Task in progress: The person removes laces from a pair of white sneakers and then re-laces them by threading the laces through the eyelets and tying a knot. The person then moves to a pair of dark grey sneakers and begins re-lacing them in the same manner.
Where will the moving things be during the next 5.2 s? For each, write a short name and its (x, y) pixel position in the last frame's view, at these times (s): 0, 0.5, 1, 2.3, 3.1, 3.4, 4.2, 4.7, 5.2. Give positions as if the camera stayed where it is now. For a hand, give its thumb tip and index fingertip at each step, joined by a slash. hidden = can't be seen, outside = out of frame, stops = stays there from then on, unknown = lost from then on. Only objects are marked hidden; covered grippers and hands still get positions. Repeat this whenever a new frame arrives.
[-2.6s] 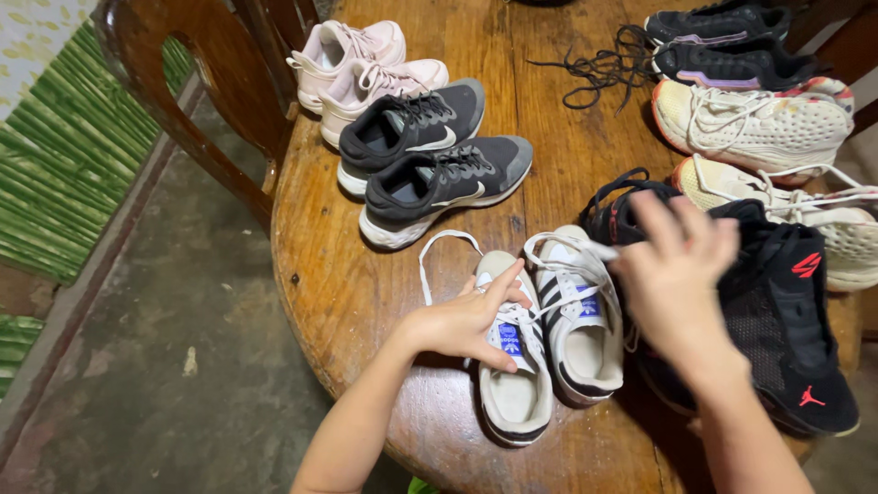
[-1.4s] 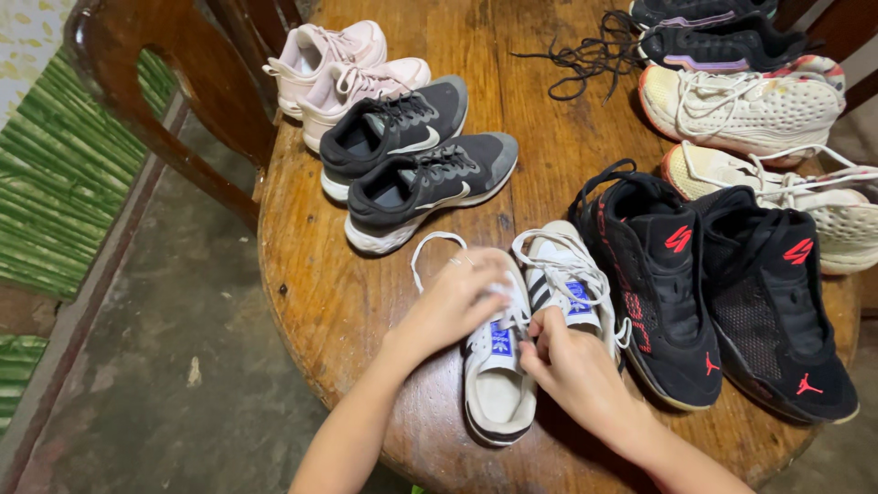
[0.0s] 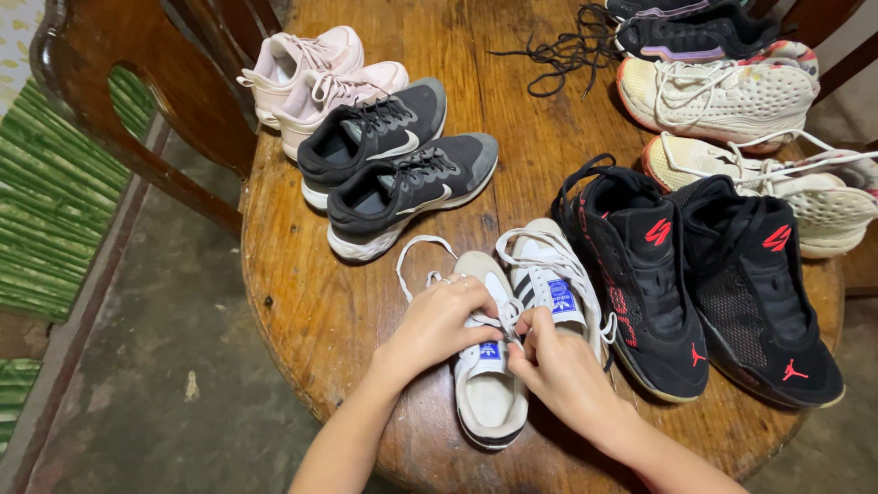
white shoelace: (480, 305) (448, 285) (449, 297) (445, 290) (454, 296) (515, 288) (487, 302) (476, 301) (489, 311)
left hand: (494, 333)/(487, 316) (415, 253)/(413, 252) (457, 282)/(442, 237) (482, 372)/(472, 256) (482, 372)/(473, 261) (480, 373)/(472, 253) (487, 322)/(485, 311) (477, 288)/(475, 276) (493, 325)/(486, 309)
right hand: (511, 349)/(527, 328) (515, 348)/(532, 329) (503, 358)/(515, 331) (488, 335)/(487, 319) (482, 336)/(486, 322) (598, 234)/(604, 229) (498, 354)/(508, 327) (502, 351)/(527, 337) (510, 339)/(530, 351)

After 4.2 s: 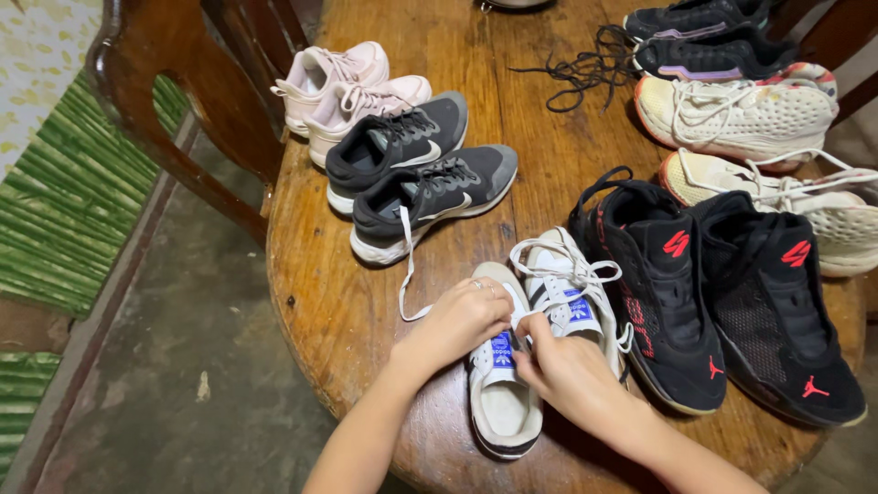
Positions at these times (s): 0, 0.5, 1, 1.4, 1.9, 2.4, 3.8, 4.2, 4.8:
white shoelace: (505, 305) (494, 303) (506, 314) (466, 288) (508, 315) (467, 289) (511, 316) (478, 292) (520, 308)
left hand: (503, 325)/(502, 314) (496, 290)/(495, 278) (509, 328)/(503, 312) (438, 251)/(435, 252) (507, 329)/(509, 313) (436, 250)/(440, 249) (500, 362)/(495, 252) (500, 360)/(483, 247) (500, 364)/(492, 251)
right hand: (514, 357)/(525, 331) (518, 354)/(544, 341) (527, 342)/(546, 356) (529, 346)/(547, 362) (524, 348)/(541, 362) (526, 349)/(543, 364) (544, 318)/(552, 306) (498, 337)/(500, 319) (568, 295)/(570, 277)

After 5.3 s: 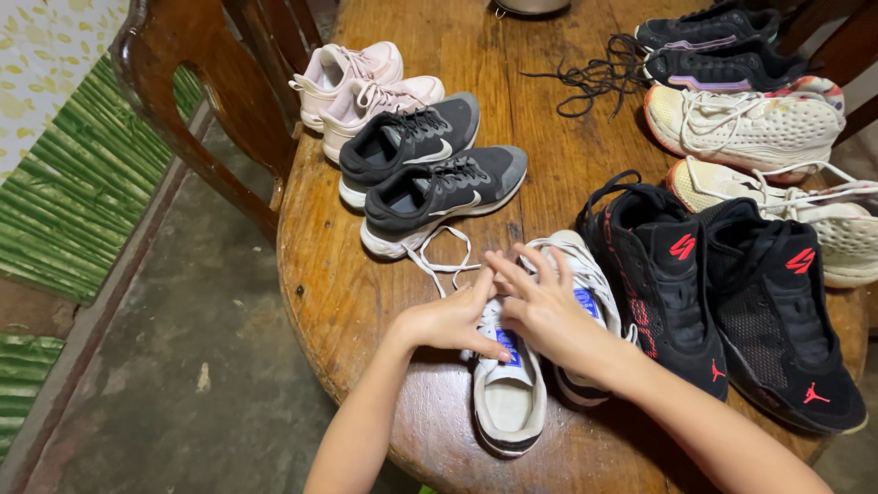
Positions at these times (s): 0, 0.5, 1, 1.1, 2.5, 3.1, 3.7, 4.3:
white shoelace: (480, 285) (560, 282) (522, 307) (522, 307) (523, 302) (529, 294) (513, 293) (514, 295)
left hand: (504, 360)/(500, 258) (504, 360)/(497, 248) (507, 325)/(505, 308) (505, 317)/(506, 306) (502, 338)/(482, 241) (501, 351)/(483, 248) (503, 351)/(488, 261) (503, 352)/(490, 269)
right hand: (510, 331)/(509, 315) (682, 237)/(700, 231) (587, 285)/(602, 272) (533, 342)/(559, 324) (544, 290)/(548, 276) (549, 286)/(555, 269) (520, 304)/(512, 286) (504, 314)/(499, 298)

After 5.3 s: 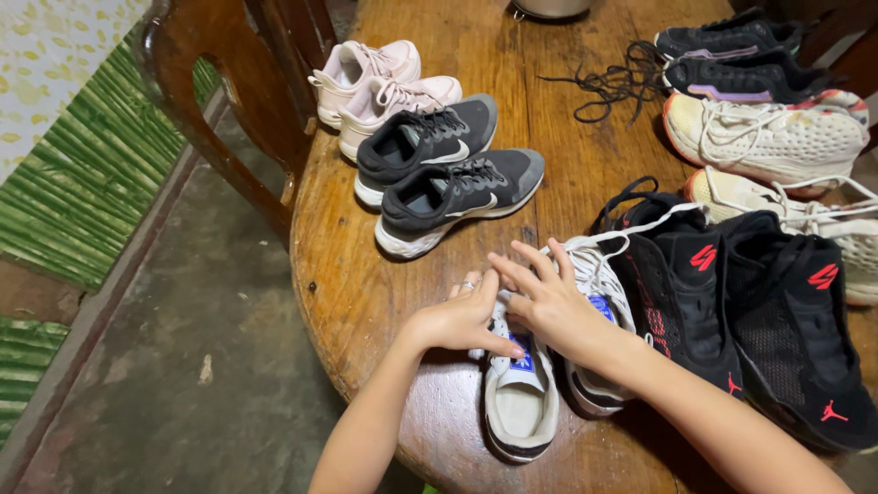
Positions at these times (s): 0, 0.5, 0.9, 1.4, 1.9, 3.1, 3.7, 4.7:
white shoelace: (528, 302) (565, 286) (537, 307) (509, 302) (535, 305) (516, 290) (542, 298) (518, 298)
left hand: (515, 359)/(494, 263) (515, 351)/(511, 265) (519, 328)/(518, 318) (485, 271)/(484, 264) (510, 298)/(507, 289) (472, 248)/(471, 243) (512, 292)/(514, 285) (521, 310)/(519, 304)
right hand: (517, 324)/(506, 304) (623, 249)/(628, 241) (524, 384)/(548, 354) (538, 369)/(543, 342) (540, 370)/(540, 348) stops

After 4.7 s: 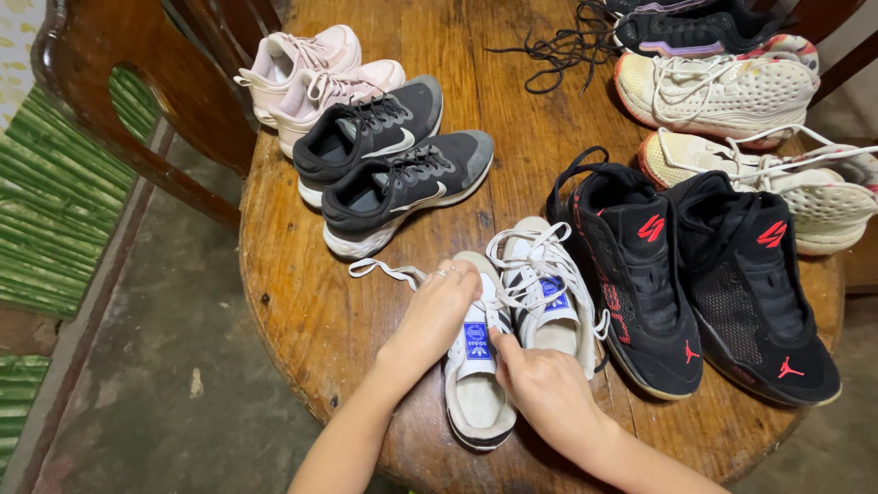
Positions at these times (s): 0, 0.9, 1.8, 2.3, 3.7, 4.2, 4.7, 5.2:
white shoelace: (473, 288) (474, 287) (457, 277) (454, 276) (559, 222) (503, 276) (470, 267) (475, 258)
left hand: (477, 300)/(475, 294) (458, 283)/(464, 271) (481, 350)/(468, 247) (472, 351)/(453, 238) (496, 318)/(500, 274) (490, 300)/(488, 292) (469, 271)/(474, 269) (460, 261)/(464, 257)
right hand: (500, 362)/(496, 338) (499, 363)/(497, 337) (489, 315)/(487, 304) (473, 316)/(469, 300) outside (542, 279)/(547, 270) (494, 378)/(488, 335) (490, 332)/(481, 307)

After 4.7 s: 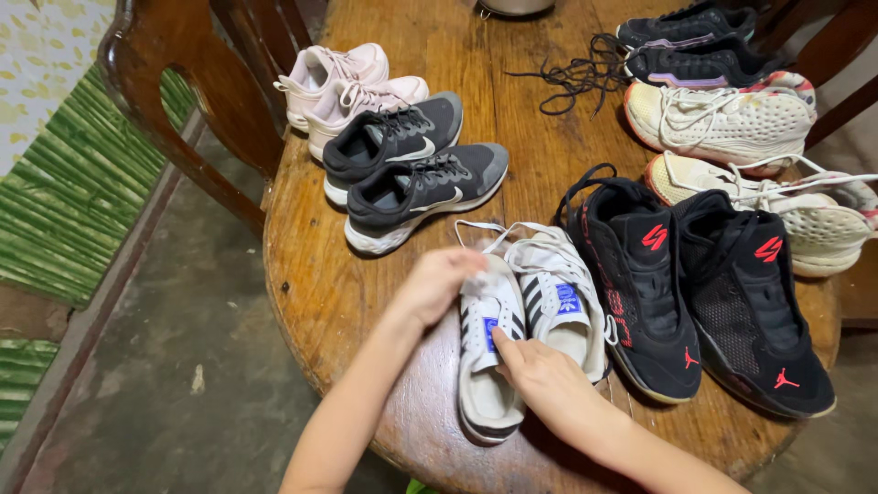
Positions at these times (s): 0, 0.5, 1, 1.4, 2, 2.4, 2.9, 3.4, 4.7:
white shoelace: (483, 268) (488, 258) (494, 258) (503, 262) (492, 213) (495, 324) stops
dark grey Nike sneaker: (425, 195) (425, 195) (425, 195) (425, 195) (425, 195) (425, 195) (425, 195) (425, 195) (466, 198)
left hand: (483, 270)/(488, 268) (475, 259)/(478, 256) (484, 265)/(485, 269) (512, 288)/(516, 279) (463, 179)/(473, 177) (452, 344)/(467, 328) (426, 275)/(422, 268) (433, 273)/(432, 272) (438, 182)/(446, 176)
right hand: (503, 371)/(499, 329) (502, 325)/(495, 301) (506, 293)/(518, 293) (526, 261)/(531, 257) (567, 253)/(550, 233) (567, 305)/(550, 293) (524, 321)/(523, 302) (552, 361)/(548, 334) (476, 216)/(478, 196)

